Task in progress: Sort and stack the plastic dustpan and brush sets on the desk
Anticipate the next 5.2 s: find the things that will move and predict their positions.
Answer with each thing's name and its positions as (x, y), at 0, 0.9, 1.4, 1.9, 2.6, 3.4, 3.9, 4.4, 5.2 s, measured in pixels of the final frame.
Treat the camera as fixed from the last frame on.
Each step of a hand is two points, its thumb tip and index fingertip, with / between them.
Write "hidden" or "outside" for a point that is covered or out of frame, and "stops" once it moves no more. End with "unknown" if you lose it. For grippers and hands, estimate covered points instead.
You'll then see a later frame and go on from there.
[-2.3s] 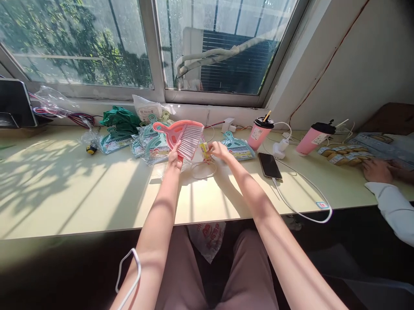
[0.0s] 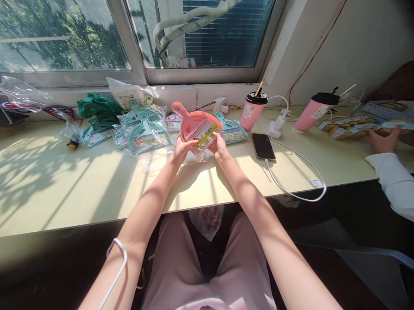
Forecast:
pink dustpan and brush set: (198, 129) (196, 129) (207, 126) (208, 131) (196, 137) (194, 138) (193, 139) (196, 133) (195, 133)
yellow printed label card: (205, 138) (204, 138) (215, 132) (214, 137) (205, 142) (202, 142) (202, 143) (204, 139) (203, 137)
clear plastic bag: (153, 162) (153, 162) (153, 162) (148, 152) (148, 151) (154, 141) (171, 133) (168, 123) (170, 118)
left hand: (200, 141)/(194, 129) (199, 141)/(195, 133) (162, 138)/(152, 131) (180, 145)/(181, 136) (171, 148)/(173, 146) (161, 135)/(164, 123) (172, 135)/(177, 128) (168, 126)/(168, 120) (147, 127)/(163, 120)
right hand: (211, 132)/(209, 134) (201, 136)/(205, 136) (212, 134)/(216, 133) (213, 133)/(216, 134) (203, 140)/(208, 138) (205, 139)/(208, 135) (204, 139)/(206, 135) (202, 137)/(206, 135) (201, 137)/(204, 137)

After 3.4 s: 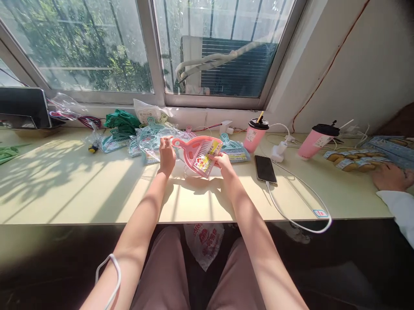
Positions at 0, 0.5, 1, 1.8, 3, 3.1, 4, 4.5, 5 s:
pink dustpan and brush set: (199, 153) (198, 154) (202, 149) (201, 149) (205, 142) (204, 143) (211, 144) (191, 154) (192, 156)
yellow printed label card: (206, 158) (206, 158) (208, 155) (208, 154) (209, 154) (211, 153) (215, 151) (196, 160) (196, 162)
clear plastic bag: (163, 152) (180, 147) (173, 139) (177, 135) (196, 139) (199, 141) (207, 140) (188, 149) (192, 154)
left hand: (170, 148)/(175, 138) (180, 149)/(185, 143) (177, 141)/(178, 136) (159, 140)/(174, 135) (202, 154)/(195, 142) (204, 154)/(196, 142) (203, 153)/(202, 152) (193, 147)/(191, 145) (190, 148)/(190, 149)

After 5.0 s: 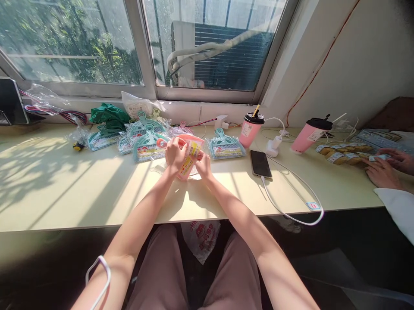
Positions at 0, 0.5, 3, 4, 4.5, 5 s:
pink dustpan and brush set: (186, 152) (181, 156) (203, 137) (205, 141) (205, 141) (175, 135)
yellow printed label card: (190, 158) (195, 154) (207, 144) (209, 148) (208, 148) (182, 140)
clear plastic bag: (184, 151) (179, 156) (203, 140) (205, 143) (205, 143) (178, 137)
left hand: (185, 144)/(184, 146) (190, 150)/(192, 150) (201, 151)/(199, 141) (203, 153)/(201, 149) (202, 153)/(197, 152) (175, 145)/(172, 143)

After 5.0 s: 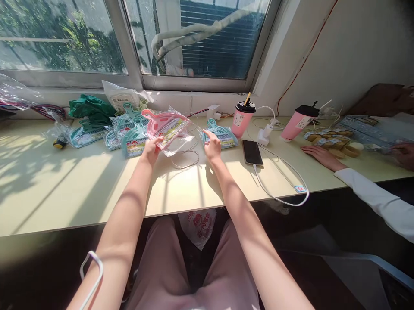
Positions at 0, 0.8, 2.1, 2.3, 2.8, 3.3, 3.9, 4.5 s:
pink dustpan and brush set: (166, 127) (183, 139) (189, 133) (189, 135) (192, 137) (182, 133) (190, 132) (218, 144)
yellow printed label card: (173, 133) (185, 147) (189, 143) (189, 144) (191, 146) (184, 142) (194, 140) (222, 152)
clear plastic bag: (168, 130) (183, 141) (189, 137) (189, 139) (192, 141) (183, 136) (191, 135) (218, 146)
left hand: (166, 138)/(163, 136) (177, 150)/(176, 147) unknown
right hand: (200, 141)/(200, 130) (198, 139)/(199, 140) (201, 142)/(201, 139) (199, 140)/(201, 140) (198, 144)/(206, 139) unknown

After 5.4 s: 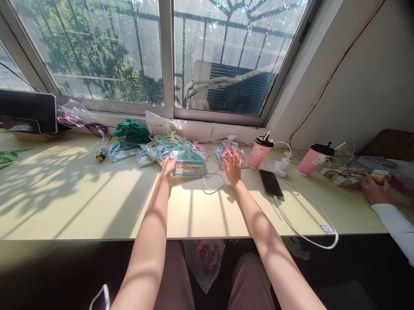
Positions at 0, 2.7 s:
teal dustpan: (188, 164) (205, 156)
small teal brush: (188, 165) (206, 158)
clear plastic bag: (188, 164) (206, 156)
yellow printed label card: (190, 171) (212, 163)
left hand: (180, 156)/(177, 157) (192, 157)/(192, 157)
right hand: (224, 161)/(225, 151) (213, 164)/(216, 166)

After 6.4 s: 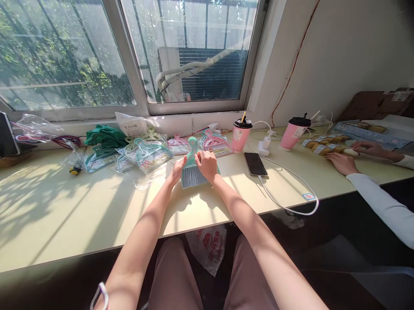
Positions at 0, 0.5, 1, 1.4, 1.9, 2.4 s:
small teal brush: (193, 164) (193, 160) (216, 152) (217, 161) stops
right hand: (197, 154)/(197, 159) (199, 152)/(200, 158) (225, 141)/(219, 150) (227, 155)/(220, 150) (229, 154)/(223, 151) (225, 156)/(223, 154)

